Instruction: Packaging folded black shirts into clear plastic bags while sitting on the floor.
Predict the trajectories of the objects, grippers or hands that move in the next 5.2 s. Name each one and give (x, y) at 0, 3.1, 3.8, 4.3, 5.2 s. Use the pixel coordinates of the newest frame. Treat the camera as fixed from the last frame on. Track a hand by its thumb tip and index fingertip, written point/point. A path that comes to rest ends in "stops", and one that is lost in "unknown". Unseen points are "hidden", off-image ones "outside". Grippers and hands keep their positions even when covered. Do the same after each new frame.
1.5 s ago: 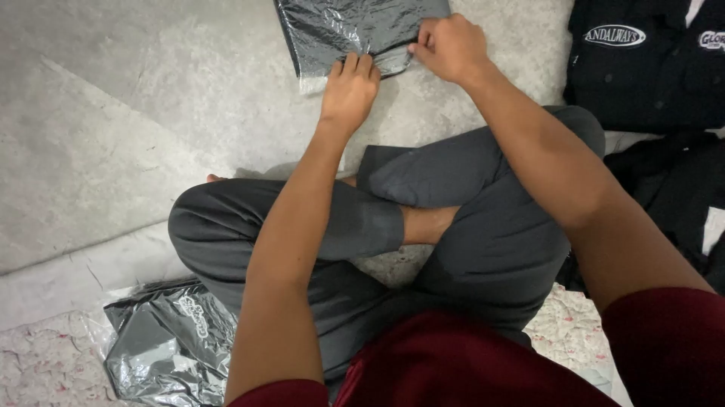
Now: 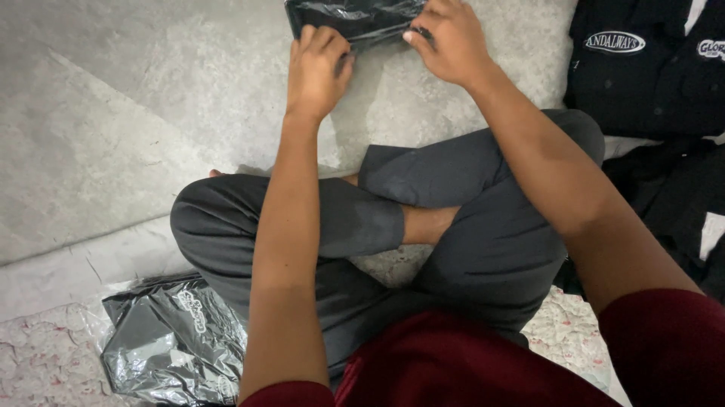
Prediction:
black shirt in clear plastic bag: (365, 14) (379, 79) (380, 80) (386, 78) (376, 64)
left hand: (347, 56)/(345, 54) (287, 13)/(272, 47) (323, 22)/(297, 9) (348, 41)/(318, 5) (343, 24)/outside
right hand: (405, 34)/(413, 25) outside (402, 12)/outside (391, 34)/outside (386, 13)/outside

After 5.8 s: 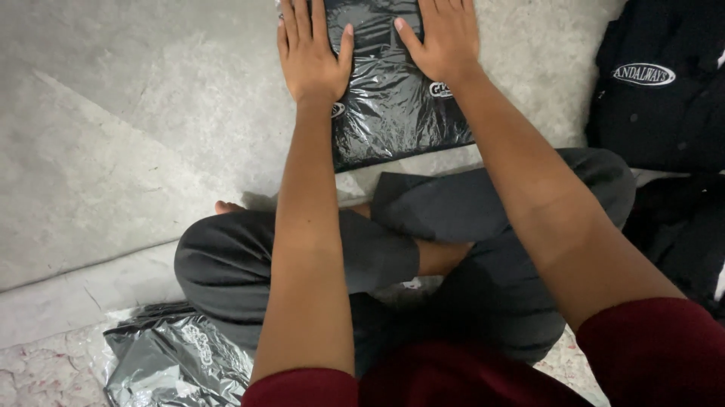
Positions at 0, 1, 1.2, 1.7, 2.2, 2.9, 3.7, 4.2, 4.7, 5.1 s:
black shirt in clear plastic bag: (387, 75) (374, 102) (373, 99) (378, 98) (382, 99) (379, 89) (361, 71) (244, 228) (127, 387) (151, 401)
left hand: (348, 28)/outside (316, 54)/(288, 16) (303, 47)/(270, 52) (311, 53)/(293, 80) (311, 60)/(292, 79) (312, 57)/(304, 66) (291, 46)/(280, 49) unknown
right hand: (399, 20)/outside (390, 59)/(407, 6) (389, 57)/(405, 5) (429, 16)/outside (434, 31)/(465, 28) (427, 37)/(435, 31) (407, 17)/(412, 12) unknown

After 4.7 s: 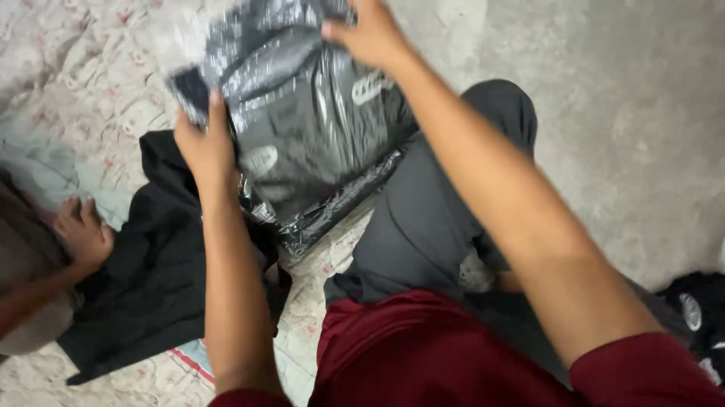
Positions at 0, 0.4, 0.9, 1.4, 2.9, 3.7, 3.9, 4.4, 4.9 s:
black shirt in clear plastic bag: (304, 104) (282, 130) (274, 130) (274, 132) (257, 129) (265, 122) (266, 123) (281, 125) (364, 197)
left hand: (213, 94)/(210, 89) (209, 151)/(202, 185) (213, 157)/(209, 190) (212, 157)/(207, 182) (273, 152)/(207, 123) (306, 152)/(251, 119) (307, 149)/(253, 118) (311, 150)/(260, 116) (484, 135)/(484, 112)
right hand: (323, 29)/outside (308, 65)/(325, 30) (320, 59)/(319, 38) (320, 65)/(322, 41) (281, 121)/(263, 75) (284, 121)/(266, 72) (283, 121)/(267, 74) (289, 116)/(272, 73) (523, 124)/(535, 93)

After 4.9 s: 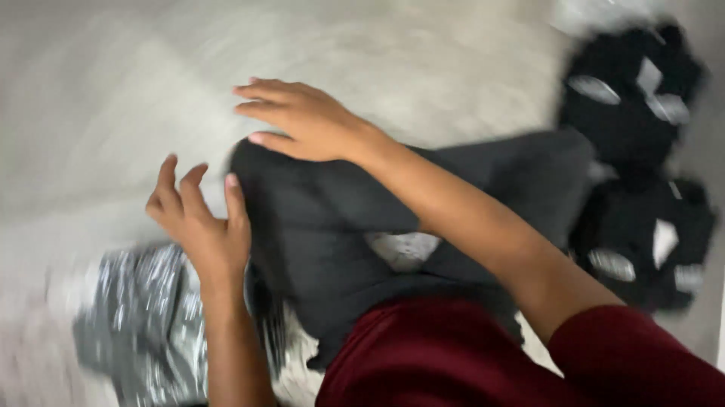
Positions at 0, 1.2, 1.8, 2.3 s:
folded black shirt with logos: (629, 99) (624, 119) (651, 112) (685, 116)
left hand: (230, 180)/(204, 171) (562, 139)/(566, 118) (629, 120)/(621, 112) (676, 50)/(617, 67)
right hand: (253, 140)/(235, 113) (570, 151)/(582, 114) (600, 123)/(598, 109) (670, 112)/(688, 93)

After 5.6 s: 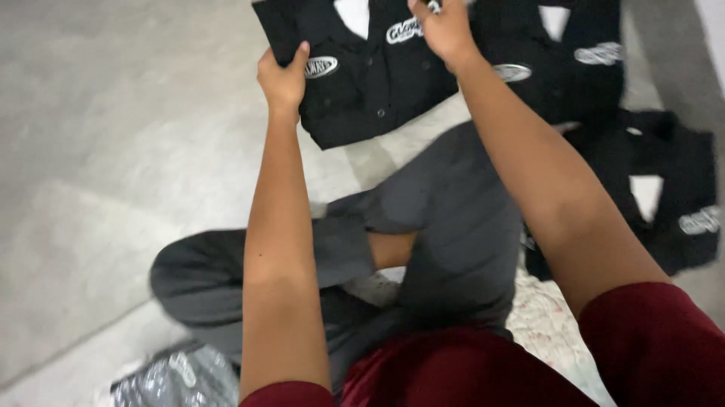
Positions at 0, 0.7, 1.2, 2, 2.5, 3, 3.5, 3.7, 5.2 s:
folded black shirt with logos: (365, 62) (302, 91) (298, 87) (302, 90) (304, 91) (313, 99) (313, 103) stops
left hand: (305, 43)/(298, 46) (270, 90)/(238, 73) (282, 88)/(253, 66) (296, 107)/(263, 85) (297, 107)/(265, 85) (304, 116)/(274, 98) (252, 124)/(233, 113) (243, 117)/(235, 130) (282, 97)/(252, 77)

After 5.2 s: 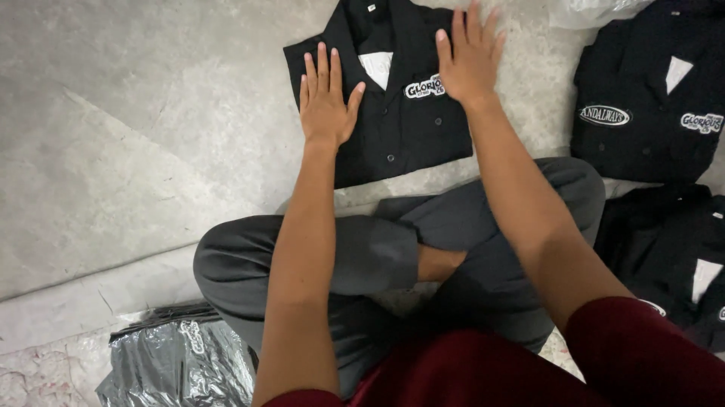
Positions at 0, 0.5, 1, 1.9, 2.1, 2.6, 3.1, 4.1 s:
clear plastic bag: (595, 11) (595, 11) (595, 11) (595, 11) (595, 11) outside outside outside
left hand: (361, 85)/(334, 51) (322, 77)/(284, 57) (365, 119)/(335, 75) (370, 97)/(343, 85) (435, 46)/(421, 41) outside outside outside
right hand: (437, 36)/(455, 8) (392, 77)/(403, 37) (394, 94)/(406, 54) (427, 83)/(421, 71) (519, 3)/(512, 5) outside outside outside

